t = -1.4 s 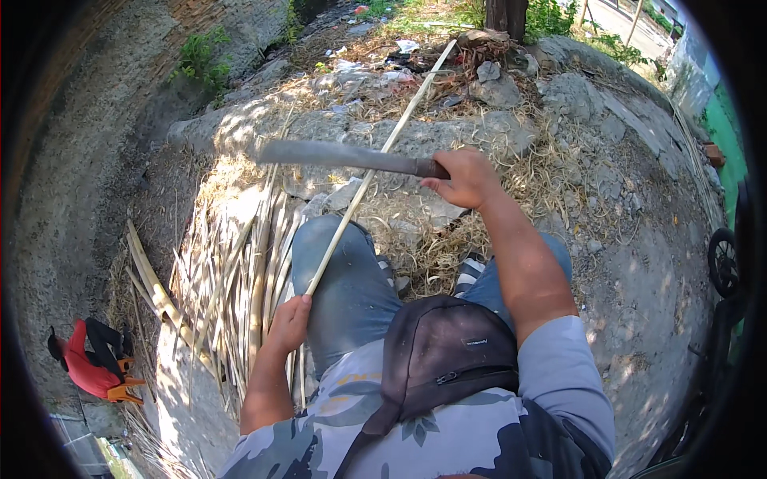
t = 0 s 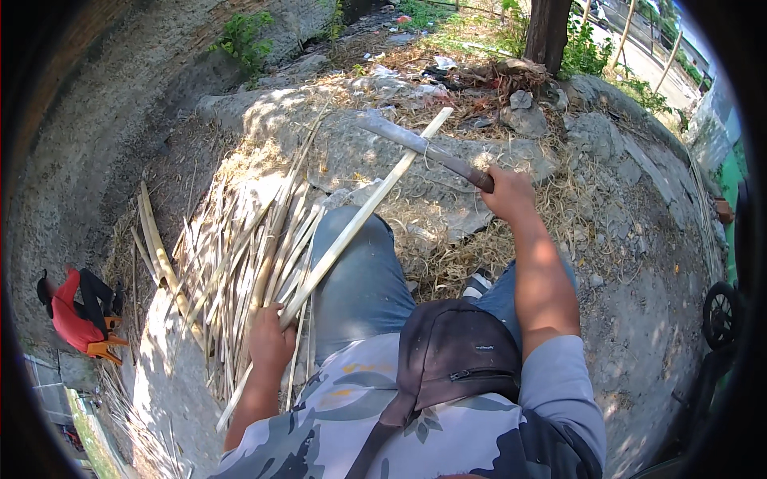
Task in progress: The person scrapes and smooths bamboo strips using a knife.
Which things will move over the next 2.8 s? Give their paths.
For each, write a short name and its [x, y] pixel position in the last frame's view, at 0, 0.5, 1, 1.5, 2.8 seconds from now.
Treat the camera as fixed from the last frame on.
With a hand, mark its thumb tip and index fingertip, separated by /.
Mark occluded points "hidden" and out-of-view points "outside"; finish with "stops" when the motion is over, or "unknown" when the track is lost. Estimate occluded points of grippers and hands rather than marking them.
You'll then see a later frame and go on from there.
machete with brown handle: [428, 150] [365, 217] [477, 91] [459, 111] [506, 77]
long pale bamboo strip: [338, 245] [385, 220] [383, 240] [386, 211] [347, 195]
left hand: [291, 323]/[279, 309] [317, 318]/[309, 326] [313, 317]/[309, 324] [314, 315]/[310, 320] [311, 302]/[310, 300]
right hand: [486, 193]/[490, 182] [449, 214]/[451, 203] [499, 175]/[505, 170] [505, 177]/[511, 172] [504, 161]/[514, 160]

